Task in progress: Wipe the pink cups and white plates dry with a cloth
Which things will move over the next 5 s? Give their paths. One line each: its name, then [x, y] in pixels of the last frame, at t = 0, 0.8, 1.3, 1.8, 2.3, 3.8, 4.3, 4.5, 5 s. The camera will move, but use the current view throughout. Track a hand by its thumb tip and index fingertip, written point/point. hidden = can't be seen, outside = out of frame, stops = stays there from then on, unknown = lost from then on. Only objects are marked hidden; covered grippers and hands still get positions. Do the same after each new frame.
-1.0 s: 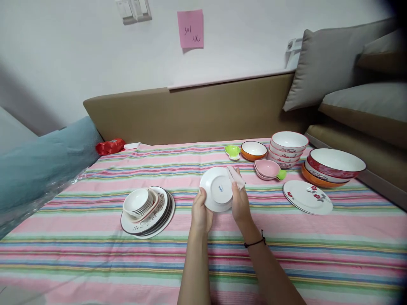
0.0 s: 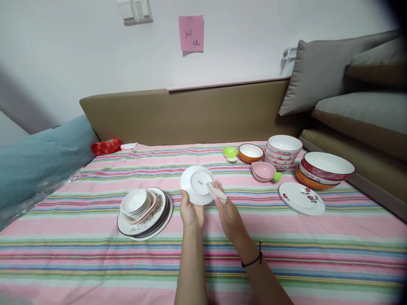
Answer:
small white plate with red flowers: [198, 185] [204, 186] [210, 185] [222, 205] [222, 203] hidden [191, 193] [192, 192] [214, 195]
pale pink cloth: [218, 191] [210, 188] [230, 182] [230, 184] [234, 215] [200, 195] [228, 209] [236, 206] [259, 212]
left hand: [183, 188]/[191, 177] [183, 189]/[203, 178] [191, 187]/[197, 178] [213, 186]/[216, 201] [207, 188]/[212, 199] unknown
right hand: [215, 198]/[211, 183] [207, 204]/[196, 195] [231, 188]/[229, 172] [229, 187]/[223, 179] [243, 187]/[229, 191] [192, 220]/[186, 201] [234, 202]/[224, 193] [246, 197]/[241, 196] [256, 192]/[254, 193]

